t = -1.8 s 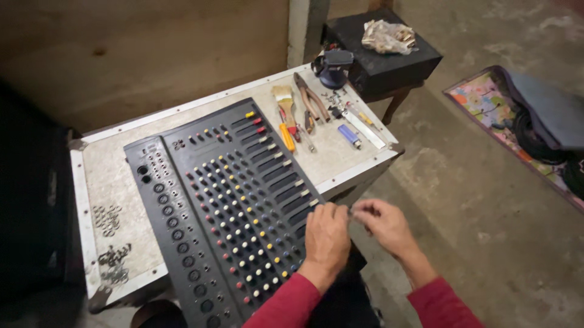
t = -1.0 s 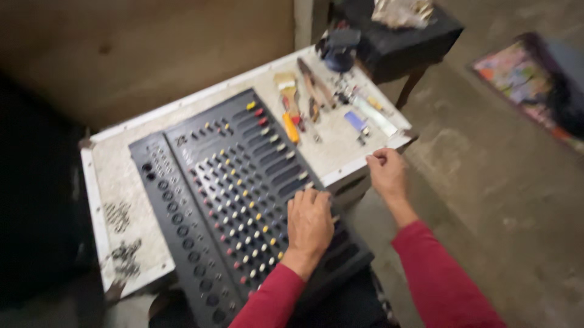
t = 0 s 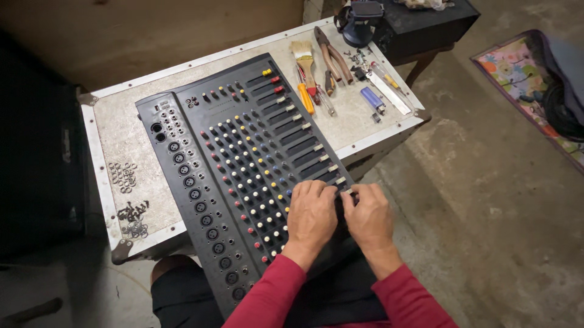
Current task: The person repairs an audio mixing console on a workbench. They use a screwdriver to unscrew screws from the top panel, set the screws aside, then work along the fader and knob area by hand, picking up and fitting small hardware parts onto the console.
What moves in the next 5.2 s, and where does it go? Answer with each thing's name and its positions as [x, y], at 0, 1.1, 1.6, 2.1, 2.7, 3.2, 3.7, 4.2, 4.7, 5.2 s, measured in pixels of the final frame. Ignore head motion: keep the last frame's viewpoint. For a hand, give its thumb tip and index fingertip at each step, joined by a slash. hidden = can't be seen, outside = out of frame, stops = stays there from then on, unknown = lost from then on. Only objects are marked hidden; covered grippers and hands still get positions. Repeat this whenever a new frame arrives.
white fader cap: [348, 191] [349, 189] [352, 190] [350, 185] [379, 135] [375, 117] stops
left hand: [333, 197]/[334, 190] [342, 196]/[339, 191] [347, 196]/[347, 198] [343, 193]/[343, 191] [341, 182]/[337, 173] [337, 186]/[333, 180] [334, 185]/[334, 184] [338, 186]/[337, 190] [339, 185]/[338, 186] [338, 187]/[337, 181]
right hand: [344, 193]/[353, 188] [355, 186]/[355, 186] [363, 189]/[358, 185] [353, 178]/[351, 183] [373, 136]/[378, 134] [368, 123]/[375, 117] [347, 189]/[345, 179] [349, 204]/[346, 180] [344, 182]/[342, 178] [347, 185]/[345, 177]

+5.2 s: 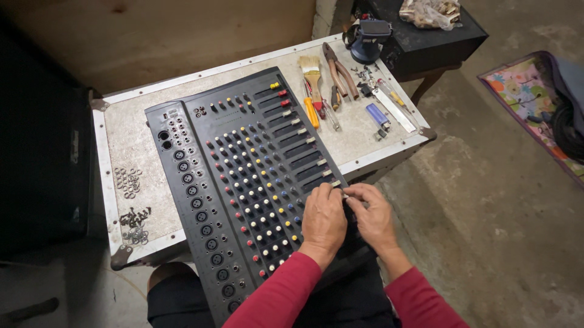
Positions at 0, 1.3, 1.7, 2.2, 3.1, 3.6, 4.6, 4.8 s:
white fader cap: [345, 195] [381, 131] [387, 128] stops
white fader cap: [336, 183] hidden hidden [337, 183] [340, 183] [338, 183] [343, 182] [374, 154]
left hand: [341, 201]/[340, 196] [344, 202]/[341, 193] [344, 201]/[341, 193] [334, 186]/[332, 180] [336, 189]/[336, 190] [335, 186]/[334, 187] [337, 189]/[338, 185] [337, 191]/[337, 187]
right hand: [350, 199]/[348, 191] [374, 132]/[379, 133] [371, 137]/[378, 136] [347, 190]/[347, 181] [345, 197]/[345, 180] [344, 202]/[343, 182] [352, 185]/[352, 183] [374, 154]/[376, 155]

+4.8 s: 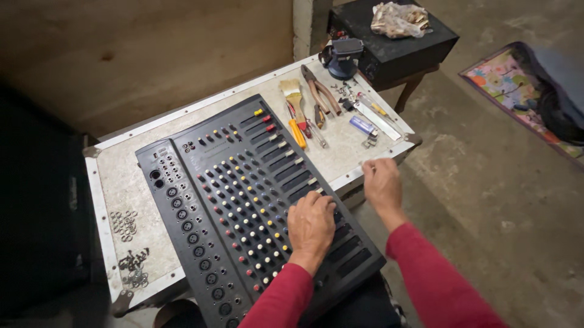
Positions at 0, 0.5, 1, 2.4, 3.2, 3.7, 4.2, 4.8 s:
white fader cap: [363, 165] [364, 145] [371, 142] hidden hidden hidden hidden hidden
white fader cap: [319, 190] [319, 190] [319, 190] [319, 190] [313, 205] [313, 206] [315, 202] [312, 197]
left hand: [332, 206]/[332, 201] [332, 207]/[329, 204] [333, 206]/[329, 202] [311, 192]/[310, 189] stops
right hand: [365, 164]/[366, 165] [360, 145]/[366, 146] [341, 160]/[344, 158] [322, 184]/[326, 183] [325, 189]/[332, 185] [322, 190]/[332, 186] [320, 185]/[331, 182] [320, 187]/[327, 186]

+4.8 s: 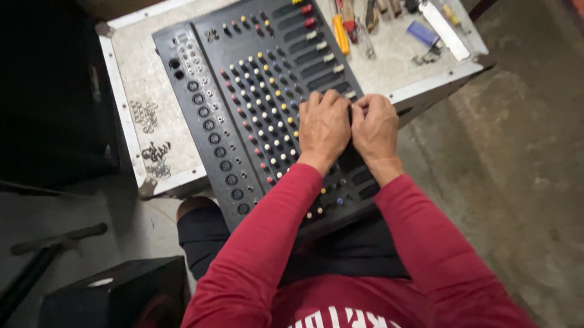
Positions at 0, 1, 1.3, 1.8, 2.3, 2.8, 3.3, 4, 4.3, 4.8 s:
white fader cap: [353, 106] [361, 105] [358, 107] [354, 105] [358, 100] [412, 78] [430, 56] stops
left hand: [348, 110]/[347, 106] [353, 118]/[351, 118] [350, 115]/[349, 115] [350, 111]/[347, 111] [351, 105]/[349, 106] [359, 113]/[353, 102] [358, 114]/[351, 103] [338, 94]/[338, 90] [345, 100]/[345, 94] [348, 98]/[346, 100]
right hand: [355, 105]/[364, 106] [365, 128]/[363, 110] [364, 126]/[359, 110] [355, 109]/[356, 106] [356, 103]/[360, 96] [409, 82]/[413, 81] [426, 62]/[427, 62] [358, 98]/[358, 89] [353, 107]/[356, 92] [357, 114]/[356, 96]

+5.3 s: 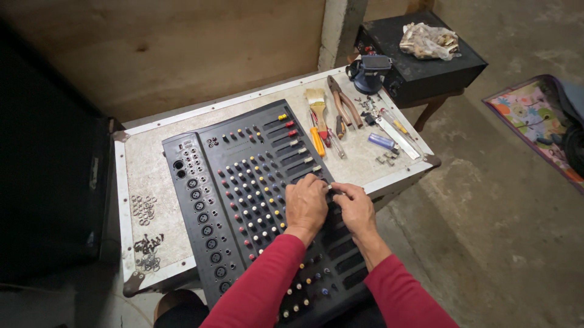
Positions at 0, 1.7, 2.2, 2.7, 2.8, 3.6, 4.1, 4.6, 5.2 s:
left hand: [326, 189]/[326, 189] [329, 196]/[328, 192] [329, 195]/[328, 191] [324, 192]/[324, 190] [320, 187]/[319, 183] [312, 177]/[309, 171] stops
right hand: [337, 197]/[335, 185] [368, 181]/[360, 200] unknown

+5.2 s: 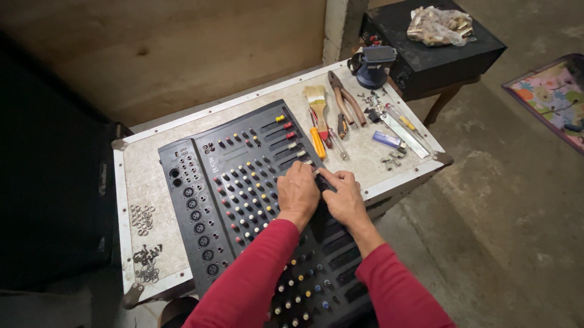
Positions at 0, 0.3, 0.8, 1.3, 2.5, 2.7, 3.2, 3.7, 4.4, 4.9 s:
white fader cap: [318, 170] [317, 170] [318, 168] [338, 166] hidden hidden hidden hidden hidden hidden
left hand: [314, 175]/[313, 172] [312, 174]/[311, 174] [315, 171]/[314, 172] [323, 177]/[319, 169] [323, 178]/[305, 160] [313, 171]/[302, 157] [309, 161]/[307, 162] stops
right hand: [327, 194]/[323, 170] [326, 182]/[320, 169] [320, 166]/[319, 167] [341, 171]/[343, 164] [345, 165]/[350, 162] [327, 171]/[329, 167] [320, 180]/[320, 158] [322, 180]/[316, 159] [321, 170]/[316, 161] [314, 164]/[315, 163]

